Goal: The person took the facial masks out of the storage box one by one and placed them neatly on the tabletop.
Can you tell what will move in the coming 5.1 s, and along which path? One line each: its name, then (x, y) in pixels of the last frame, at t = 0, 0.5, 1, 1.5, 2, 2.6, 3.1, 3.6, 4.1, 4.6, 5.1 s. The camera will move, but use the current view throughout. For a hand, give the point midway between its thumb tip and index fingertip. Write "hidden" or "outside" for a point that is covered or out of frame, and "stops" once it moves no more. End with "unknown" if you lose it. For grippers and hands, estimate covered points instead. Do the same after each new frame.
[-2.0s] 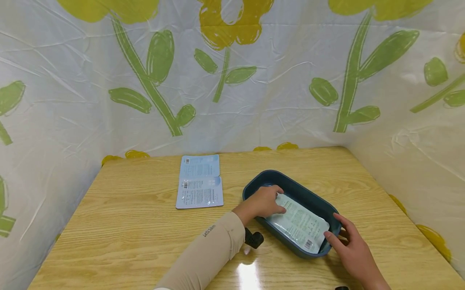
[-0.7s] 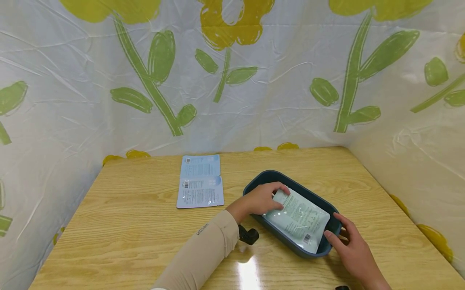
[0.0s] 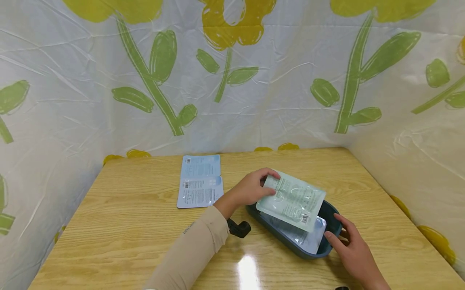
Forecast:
light green facial mask packet: (291, 201) (272, 189) (249, 180) (225, 188) (203, 196) (200, 208) (199, 214) (201, 220) (201, 226) stops
left hand: (286, 186) (265, 177) (242, 171) (218, 180) (197, 189) (193, 199) (193, 206) (194, 213) (193, 220) stops

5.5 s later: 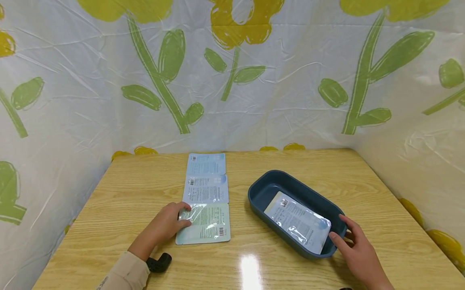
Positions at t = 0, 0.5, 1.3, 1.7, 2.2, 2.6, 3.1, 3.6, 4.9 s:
left hand: (198, 218) (199, 216) (239, 202) (267, 199) (293, 201) (296, 201) (295, 205) (294, 209) (298, 208)

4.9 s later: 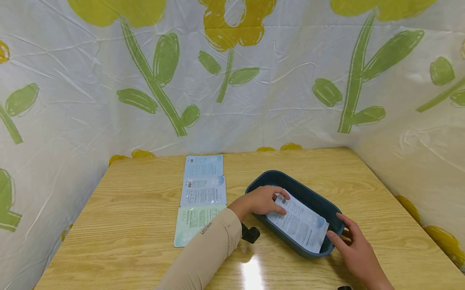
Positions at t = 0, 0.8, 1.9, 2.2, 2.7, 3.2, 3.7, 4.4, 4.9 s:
pale blue facial mask packet: (296, 221) (288, 209) (276, 190) (258, 182) (222, 173) (196, 167) (177, 166) (160, 164) (157, 164)
left hand: (295, 207) (290, 201) (275, 184) (257, 177) (222, 170) (193, 168) (175, 166) (159, 165) (156, 163)

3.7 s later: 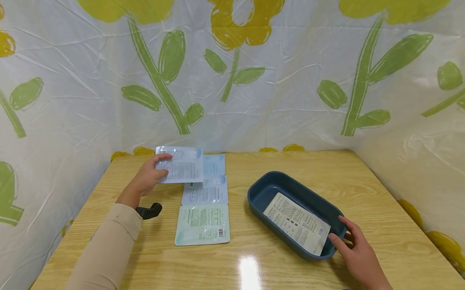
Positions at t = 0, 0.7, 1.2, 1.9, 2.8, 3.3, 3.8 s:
pale blue facial mask packet: (179, 164) (162, 162) (159, 161) (165, 160) (168, 161) (167, 162) (168, 165)
left hand: (177, 165) (161, 163) (158, 160) stops

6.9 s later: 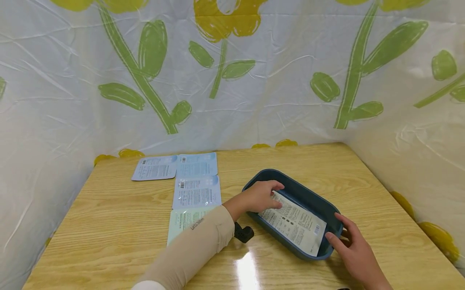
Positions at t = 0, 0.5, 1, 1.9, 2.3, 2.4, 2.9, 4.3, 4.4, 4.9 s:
beige facial mask packet: (292, 222) (292, 222) (292, 221) (294, 220) (291, 217) (289, 215) (290, 212) (279, 196) (278, 194) (267, 189)
left hand: (291, 196) (287, 198) (286, 200) (291, 208) (291, 207) (291, 208) (291, 204) (279, 187) (276, 186) (263, 180)

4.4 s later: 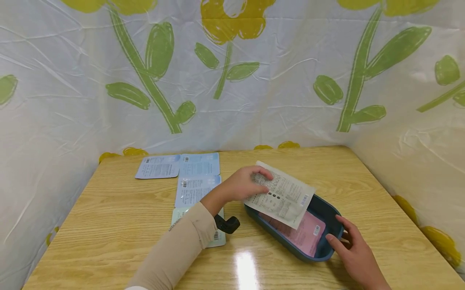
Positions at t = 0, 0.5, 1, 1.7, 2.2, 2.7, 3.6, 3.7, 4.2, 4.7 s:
beige facial mask packet: (280, 194) (269, 189) (258, 186) (225, 183) (199, 185) (176, 186) (146, 189) (144, 190) (144, 193) (148, 193)
left hand: (278, 186) (265, 180) (252, 179) (221, 176) (196, 180) (173, 181) (144, 184) (143, 186) (144, 188) (147, 189)

